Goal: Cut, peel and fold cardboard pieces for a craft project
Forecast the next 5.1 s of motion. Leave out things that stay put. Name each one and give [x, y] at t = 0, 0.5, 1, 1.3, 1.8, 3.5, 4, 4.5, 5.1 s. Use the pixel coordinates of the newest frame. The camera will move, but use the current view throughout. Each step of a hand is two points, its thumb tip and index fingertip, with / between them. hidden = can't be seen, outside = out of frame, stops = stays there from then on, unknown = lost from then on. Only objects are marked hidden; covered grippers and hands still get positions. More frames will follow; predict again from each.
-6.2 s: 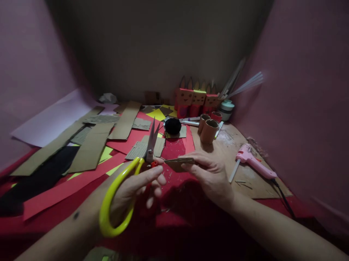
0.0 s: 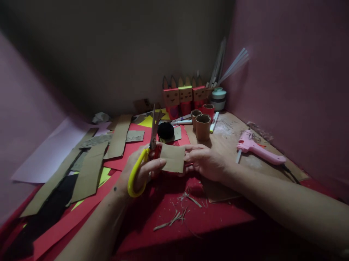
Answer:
scissors with yellow and red handles: [149, 149] [156, 154] [131, 148] [138, 157] [131, 158] stops
small folded corrugated cardboard piece: [172, 158] [177, 166] [178, 155] [181, 154] [184, 151] [168, 154] [166, 160] [171, 168] [171, 162]
left hand: [167, 159]/[167, 148] [170, 165]/[169, 152] [141, 147]/[133, 141] [142, 160]/[136, 161] [180, 161]/[182, 153] [157, 149]/[157, 152] [162, 154]/[163, 148] [156, 156]/[168, 155] [169, 158]/[167, 148]
right hand: [183, 162]/[174, 155] [176, 164]/[175, 163] [180, 152]/[175, 151] [185, 146]/[180, 146] [191, 145]/[182, 147] [173, 170]/[180, 155] [178, 175]/[179, 172] [176, 167]/[188, 160] [185, 168]/[179, 154]

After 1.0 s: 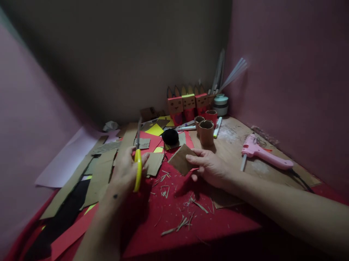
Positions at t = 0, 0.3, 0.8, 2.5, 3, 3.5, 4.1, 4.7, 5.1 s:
scissors with yellow and red handles: [138, 154] [145, 163] [139, 163] stops
small folded corrugated cardboard piece: [182, 160] [185, 159] [188, 156] [173, 159] [171, 165] [176, 172] [176, 167] [177, 162] [177, 163]
left hand: [148, 153]/[140, 148] [148, 165]/[142, 167] [184, 165]/[187, 158] [162, 154]/[162, 157] [167, 159]/[168, 153] [161, 161]/[173, 160] [174, 163]/[172, 154] [177, 166]/[175, 152] [176, 162]/[175, 156]
right hand: [184, 157]/[180, 156] [189, 151]/[184, 151] [195, 150]/[186, 152] [178, 174]/[184, 160] [183, 179]/[184, 176] [181, 172]/[192, 165] [190, 173]/[183, 159] [182, 164]/[184, 154] [183, 166]/[178, 157]

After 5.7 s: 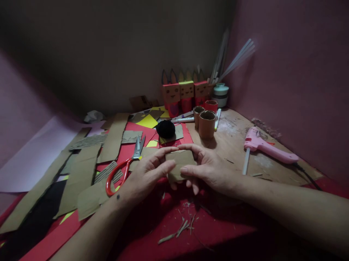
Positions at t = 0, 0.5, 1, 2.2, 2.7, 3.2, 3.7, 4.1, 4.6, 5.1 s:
small folded corrugated cardboard piece: [180, 165] [180, 163] [180, 165] [184, 167] [181, 169] [177, 172] [176, 173] [178, 171] [179, 161] [172, 155]
left hand: [179, 165]/[182, 150] [185, 174]/[181, 152] [180, 164]/[180, 156] [182, 169]/[180, 152] [178, 170]/[176, 153] [174, 169]/[169, 167] [166, 154]/[171, 147] [172, 164]/[174, 151] [178, 175]/[176, 168] [172, 159]/[169, 159]
right hand: [181, 171]/[176, 149] [181, 169]/[177, 147] [182, 163]/[176, 155] [188, 148]/[191, 165] [181, 162]/[177, 159] [185, 159]/[180, 140] [183, 168]/[187, 149] [185, 168]/[193, 153] [187, 160]/[195, 148] [186, 157]/[189, 150]

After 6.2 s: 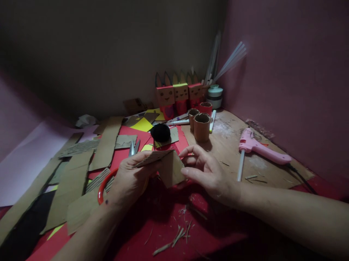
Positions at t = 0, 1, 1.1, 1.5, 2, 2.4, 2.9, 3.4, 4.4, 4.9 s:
small folded corrugated cardboard piece: [168, 165] [172, 169] [172, 168] [168, 165] [163, 163] [170, 177] [177, 180] [176, 186] [180, 186] [177, 183]
right hand: [179, 171]/[182, 158] [178, 158]/[166, 165] [177, 158]/[166, 169] [175, 175]/[172, 148] [180, 184]/[176, 175] [173, 182]/[177, 169] [181, 162]/[184, 158] [180, 165]/[182, 163] [186, 164]/[183, 169] [181, 165]/[175, 167]

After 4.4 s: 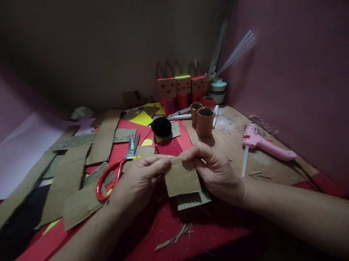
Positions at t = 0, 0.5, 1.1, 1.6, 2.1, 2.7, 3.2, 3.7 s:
small folded corrugated cardboard piece: [183, 181] [180, 178] [177, 177] [176, 181] [176, 178] [176, 181] stops
left hand: [173, 159]/[178, 159] [170, 160]/[173, 161] [169, 163]/[172, 164] [170, 163]/[175, 166] [165, 152]/[170, 155] [173, 164]/[176, 165] [174, 167]/[182, 169] [170, 162]/[174, 167]
right hand: [190, 158]/[187, 164] [184, 159]/[178, 162] [187, 161]/[174, 162] [179, 163]/[174, 168] [181, 160]/[177, 164] [182, 161]/[177, 164] [179, 165]/[177, 170] [178, 162]/[173, 170]

